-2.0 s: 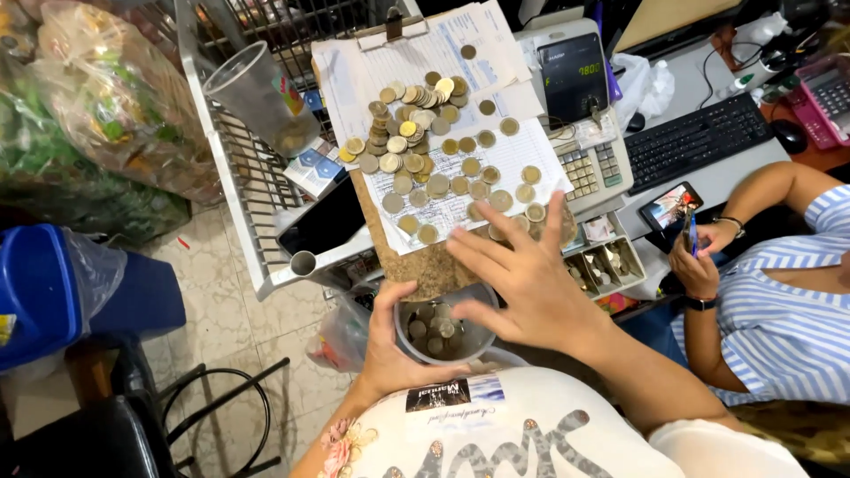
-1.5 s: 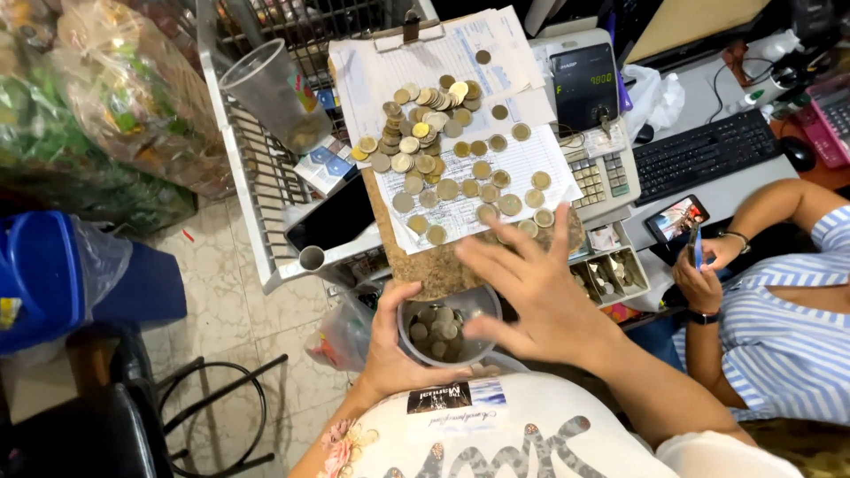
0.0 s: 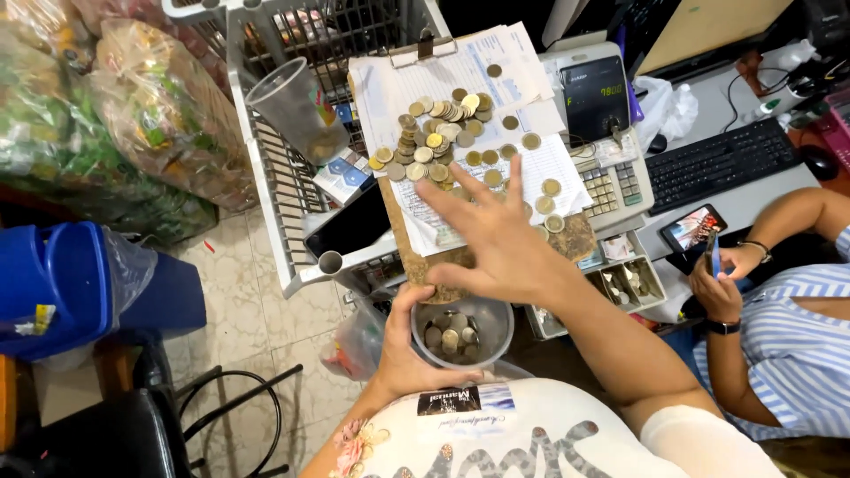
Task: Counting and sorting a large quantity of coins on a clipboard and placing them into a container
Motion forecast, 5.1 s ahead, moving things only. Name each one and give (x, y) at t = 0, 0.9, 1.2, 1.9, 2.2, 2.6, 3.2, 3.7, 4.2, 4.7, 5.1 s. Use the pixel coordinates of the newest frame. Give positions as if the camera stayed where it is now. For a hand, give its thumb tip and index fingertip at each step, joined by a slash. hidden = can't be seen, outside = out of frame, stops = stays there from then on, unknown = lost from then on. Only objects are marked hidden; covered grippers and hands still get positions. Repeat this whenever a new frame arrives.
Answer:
right hand: (438, 283)/(418, 191) (426, 268)/(413, 202) (470, 333)/(441, 297) (420, 262)/(404, 186) (481, 291)/(436, 258) (467, 328)/(434, 274) (437, 252)/(430, 183) (445, 288)/(423, 215) (471, 296)/(466, 263) (473, 298)/(466, 282) (489, 265)/(466, 248)

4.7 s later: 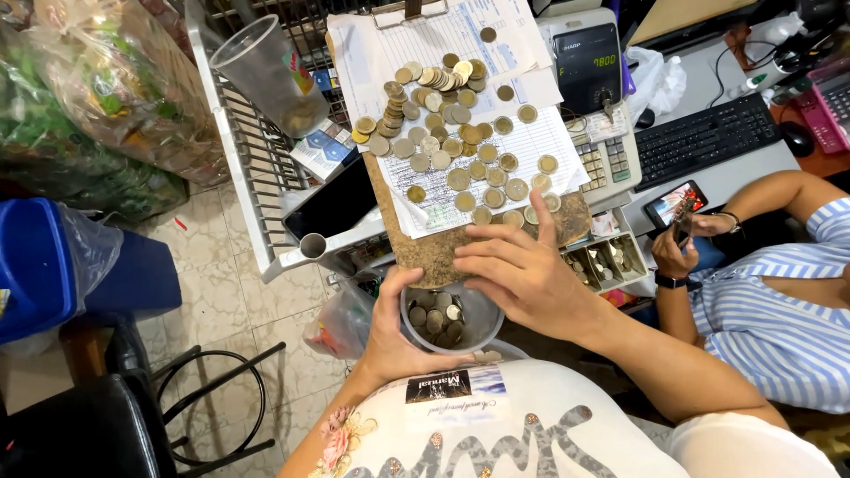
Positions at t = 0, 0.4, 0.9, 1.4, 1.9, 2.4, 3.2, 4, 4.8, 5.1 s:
left hand: (468, 358)/(418, 274) (469, 358)/(417, 275) (470, 360)/(417, 270) (475, 350)/(437, 263) (474, 350)/(428, 261) stops
right hand: (464, 282)/(458, 265) (481, 246)/(457, 229) (453, 314)/(443, 266) (443, 253)/(434, 173) (475, 314)/(446, 262) (444, 264)/(419, 196) (429, 238)/(402, 171) (422, 244)/(398, 168) (429, 270)/(399, 176) (495, 368)/(459, 299)

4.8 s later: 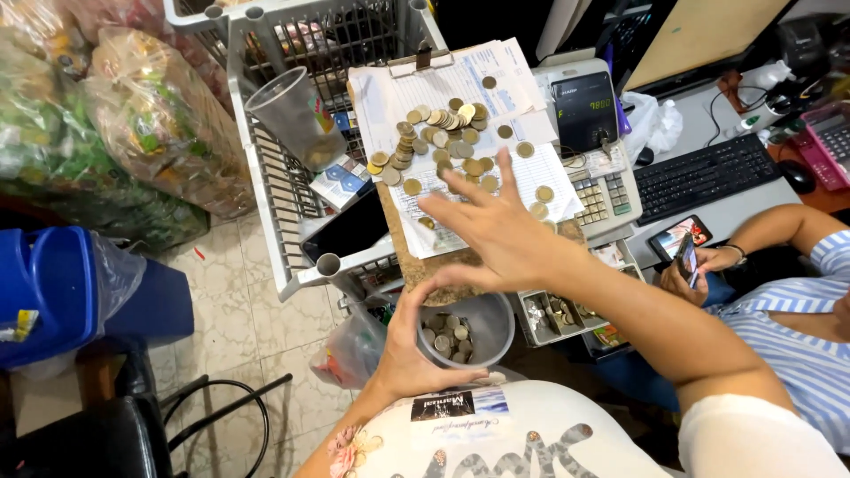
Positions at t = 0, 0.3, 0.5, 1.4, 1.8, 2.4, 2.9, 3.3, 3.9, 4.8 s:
right hand: (439, 283)/(413, 201) (499, 374)/(465, 310) (483, 248)/(464, 208) (465, 213)/(457, 213) (449, 142)/(450, 145) (429, 100)/(420, 89) (426, 114)/(410, 106) (425, 101)/(408, 103) (443, 54)/(454, 50) (478, 326)/(454, 305)

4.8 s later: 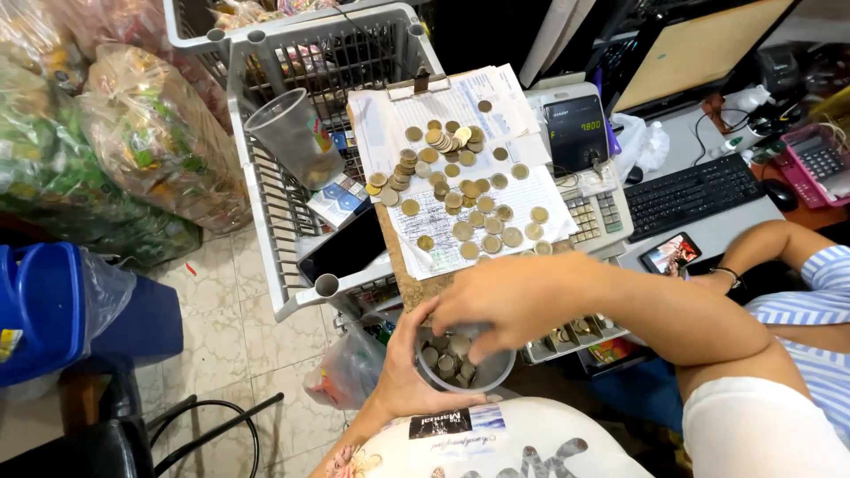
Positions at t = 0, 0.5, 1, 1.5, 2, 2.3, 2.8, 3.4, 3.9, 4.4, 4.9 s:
small stack of silver coins: hidden (437, 135) (464, 148) (471, 209) (470, 295) hidden hidden hidden hidden hidden hidden
right hand: (469, 347)/(445, 324) (429, 149)/(437, 144) (470, 158)/(460, 141) (475, 203)/(460, 196) (490, 289)/(462, 281) (495, 303)/(454, 300) (440, 154)/(453, 139) (463, 158)/(467, 132) (446, 151)/(442, 132) (462, 82)/(471, 95) (424, 193)/(436, 191)

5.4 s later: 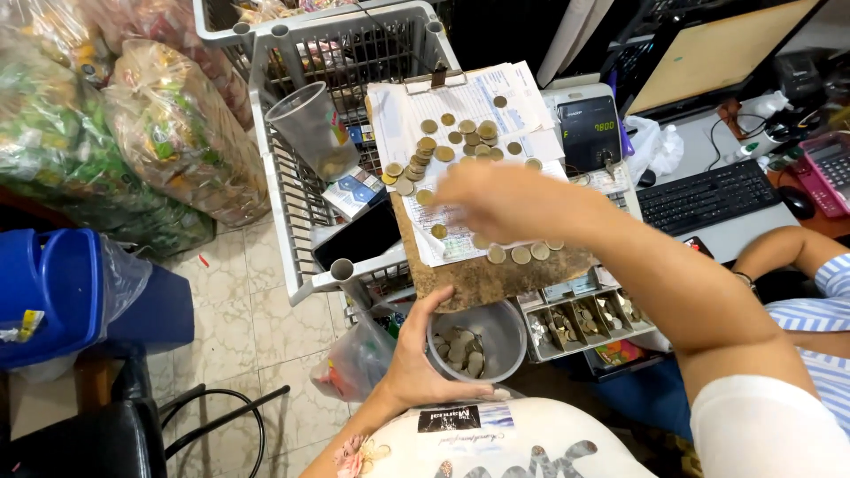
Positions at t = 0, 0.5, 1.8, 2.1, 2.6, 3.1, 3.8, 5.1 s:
right hand: (453, 232)/(432, 225) (431, 153)/(421, 146) (451, 155)/(436, 147) (442, 167)/(445, 159) (421, 180)/(416, 176) (415, 171)/(401, 165) (429, 178)/(420, 162) (437, 134)/(441, 130)

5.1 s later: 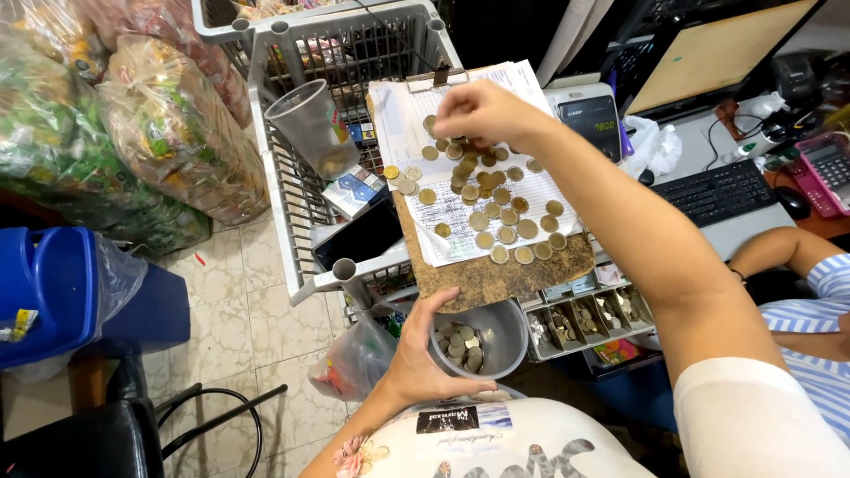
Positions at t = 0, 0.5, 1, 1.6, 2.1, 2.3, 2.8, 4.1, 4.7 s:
clear plastic tub holding coins: (478, 340) (477, 341) (477, 341) (476, 348) (476, 345) (474, 346) (471, 345) (335, 355) (195, 329)
left hand: (489, 385)/(455, 292) (487, 386)/(455, 293) (488, 385)/(456, 294) (487, 393)/(452, 289) (486, 394)/(454, 295) (483, 393)/(453, 295) (481, 393)/(451, 299) (365, 397)/(293, 326) (244, 351)/(144, 310)
right hand: (440, 133)/(444, 129) (447, 136)/(444, 131) (425, 184)/(410, 173) (502, 342)/(501, 336) (427, 193)/(387, 191) (445, 193)/(419, 190) (438, 194)/(426, 197) (467, 175)/(472, 168) (500, 100)/(503, 88)

